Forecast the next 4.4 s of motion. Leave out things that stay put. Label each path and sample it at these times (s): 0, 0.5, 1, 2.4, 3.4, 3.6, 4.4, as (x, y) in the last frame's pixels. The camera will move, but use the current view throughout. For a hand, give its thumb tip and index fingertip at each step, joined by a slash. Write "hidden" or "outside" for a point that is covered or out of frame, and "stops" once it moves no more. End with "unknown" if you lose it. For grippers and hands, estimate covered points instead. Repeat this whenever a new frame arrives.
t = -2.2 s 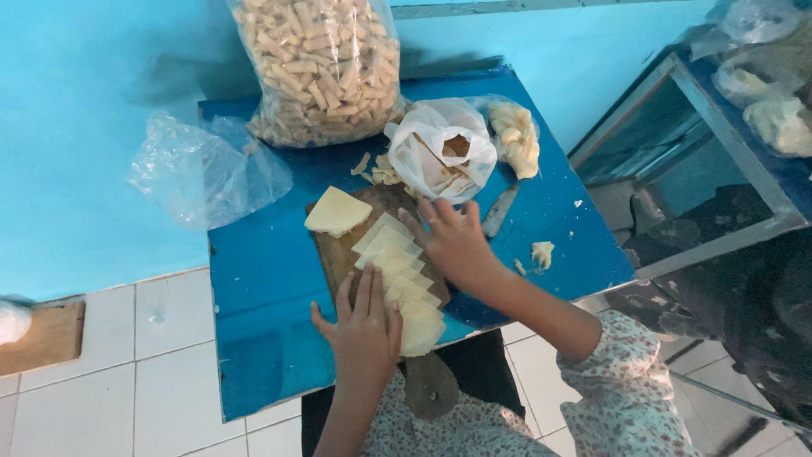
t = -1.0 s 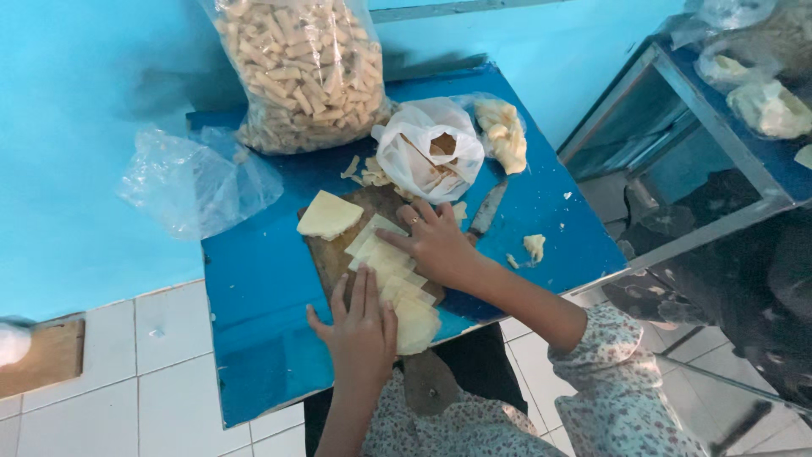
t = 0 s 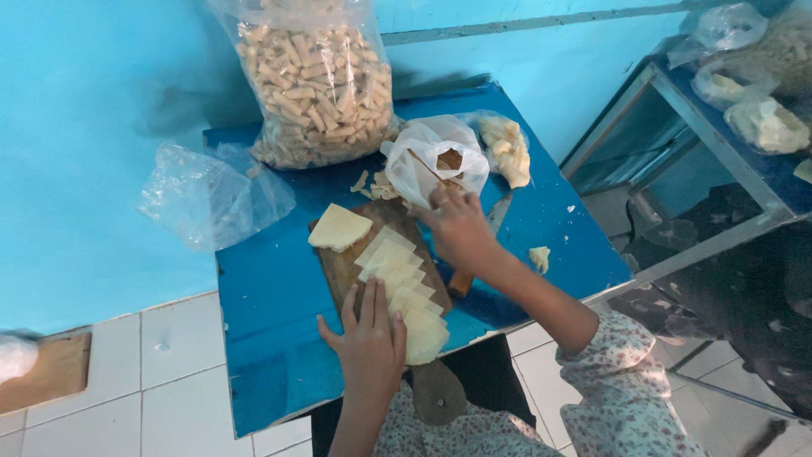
small white plastic spoon: hidden (459, 171) (470, 173) (443, 342) hidden hidden hidden
left hand: (396, 316)/(377, 284) (390, 318)/(376, 290) (388, 341)/(376, 312) (404, 361)/(389, 345) (407, 366)/(397, 346) (404, 364)/(398, 345) (418, 366)/(416, 349)
right hand: (438, 227)/(414, 210) (464, 176)/(469, 154) (479, 168)/(483, 140) (489, 344)/(496, 337) (485, 228)/(504, 202) (459, 339)/(469, 311) (434, 350)/(457, 322)

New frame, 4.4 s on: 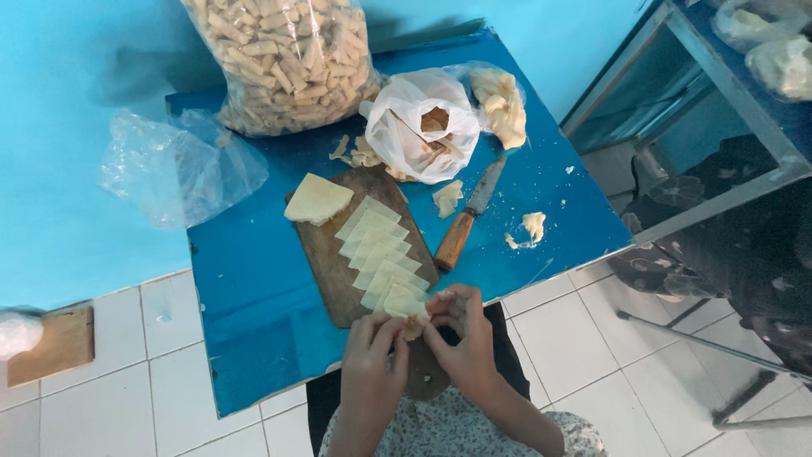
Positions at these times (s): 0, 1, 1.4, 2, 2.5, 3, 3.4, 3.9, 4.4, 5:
thin pale yellow pastry wrapper: (410, 319) (408, 324) (411, 328) (405, 319) (404, 315) (400, 314) (397, 307) (397, 304) (395, 298) (385, 288)
left hand: (402, 338)/(400, 321) (404, 339)/(403, 321) (402, 344)/(402, 324) (398, 331)/(399, 318) (397, 324)/(396, 319) (394, 318)/(394, 313) (394, 311)/(392, 306) (394, 314)/(391, 305) (395, 314)/(391, 298) (380, 302)/(370, 276)
right hand: (420, 321)/(443, 292) (415, 341)/(434, 309) (423, 342)/(431, 299) (414, 319)/(416, 287) (417, 330)/(418, 304) (412, 312)/(406, 287) (407, 315)/(405, 293) (411, 310)/(403, 293) (408, 307)/(402, 287) (402, 296)/(397, 283)

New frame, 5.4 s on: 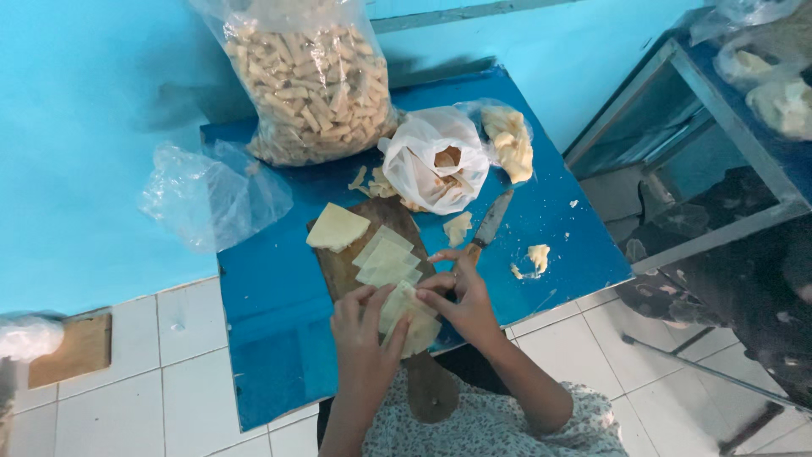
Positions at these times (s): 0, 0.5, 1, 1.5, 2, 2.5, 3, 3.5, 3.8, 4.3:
small white plastic spoon: hidden hidden hidden hidden hidden (456, 165) (471, 212) (432, 324) (429, 332) (471, 173)
thin pale yellow pastry wrapper: (409, 294) (407, 247) hidden hidden hidden hidden hidden hidden hidden hidden
left hand: (408, 321)/(389, 286) (392, 298)/(366, 264) (390, 318)/(375, 293) (398, 345)/(377, 341) (398, 350)/(377, 341) (391, 350)/(381, 347) (389, 351)/(382, 327) (387, 338)/(372, 314) (384, 345)/(378, 318) (395, 349)/(392, 324)
right hand: (419, 293)/(432, 259) (413, 253)/(421, 206) (397, 10)/outside (450, 199)/(462, 173) (454, 183)/(460, 163) (464, 170)/(475, 154) (505, 206)/(521, 191) (470, 329)/(478, 324) (470, 344)/(480, 347) (489, 186)/(506, 172)

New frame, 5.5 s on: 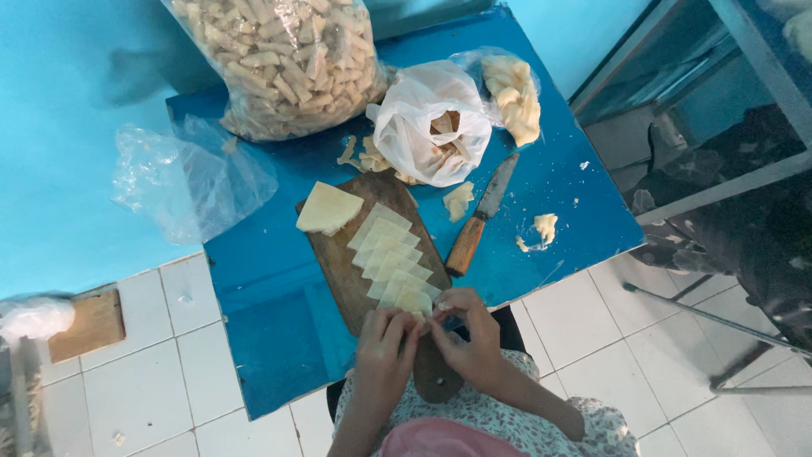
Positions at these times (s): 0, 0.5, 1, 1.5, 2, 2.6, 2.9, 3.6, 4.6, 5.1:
thin pale yellow pastry wrapper: (416, 312) (414, 313) (418, 322) (413, 318) (412, 319) (408, 309) (403, 305) (399, 298) (405, 293) (410, 232)
left hand: (417, 330)/(411, 322) (415, 334)/(413, 319) (420, 347)/(415, 320) (410, 327)/(409, 319) (414, 332)/(409, 319) (406, 315)/(404, 308) (406, 316)/(401, 304) (398, 312)/(398, 297) (412, 305)/(380, 266) (389, 306)/(343, 266)
right hand: (430, 320)/(444, 303) (423, 334)/(437, 318) (429, 326)/(430, 310) (426, 322)/(428, 300) (424, 323)/(420, 308) (419, 312)/(417, 296) (415, 314)/(412, 297) (414, 306)/(408, 288) (421, 297)/(421, 250) (418, 237)/(440, 188)

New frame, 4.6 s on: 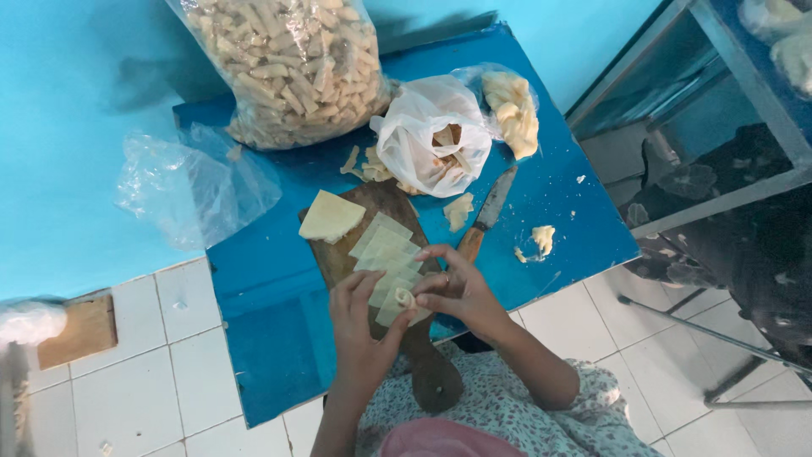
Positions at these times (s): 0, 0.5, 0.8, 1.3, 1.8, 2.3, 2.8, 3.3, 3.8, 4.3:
small white plastic spoon: hidden hidden hidden hidden hidden hidden (466, 145) (464, 145) (461, 146) (468, 201)
thin pale yellow pastry wrapper: (405, 300) (409, 241) hidden hidden hidden hidden hidden hidden hidden hidden
left hand: (412, 312)/(381, 273) (389, 312)/(345, 272) (381, 303)/(350, 273) (390, 304)/(362, 297) (393, 306)/(377, 306) (392, 312)/(381, 305) (392, 318)/(384, 299) (390, 317)/(379, 295) stops
right hand: (420, 304)/(422, 258) (420, 245)/(442, 198) unknown

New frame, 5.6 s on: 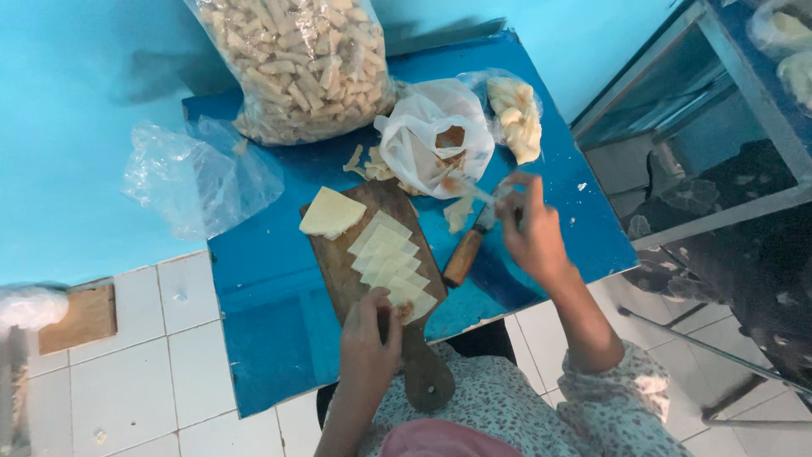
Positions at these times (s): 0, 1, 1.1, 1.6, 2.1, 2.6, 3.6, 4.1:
left hand: (393, 313)/(384, 293) (401, 316)/(396, 296) (401, 315)/(396, 297) (403, 323)/(401, 309) (402, 321)/(402, 309) (399, 315)/(399, 306) (397, 302)/(392, 296) (395, 304)/(393, 298)
right hand: (498, 208)/(511, 186) (423, 306)/(435, 275) (418, 310)/(431, 281) (421, 327)/(425, 300) (418, 327)/(420, 300) (414, 308)/(413, 281) (409, 307)/(405, 289) (407, 303)/(401, 279)

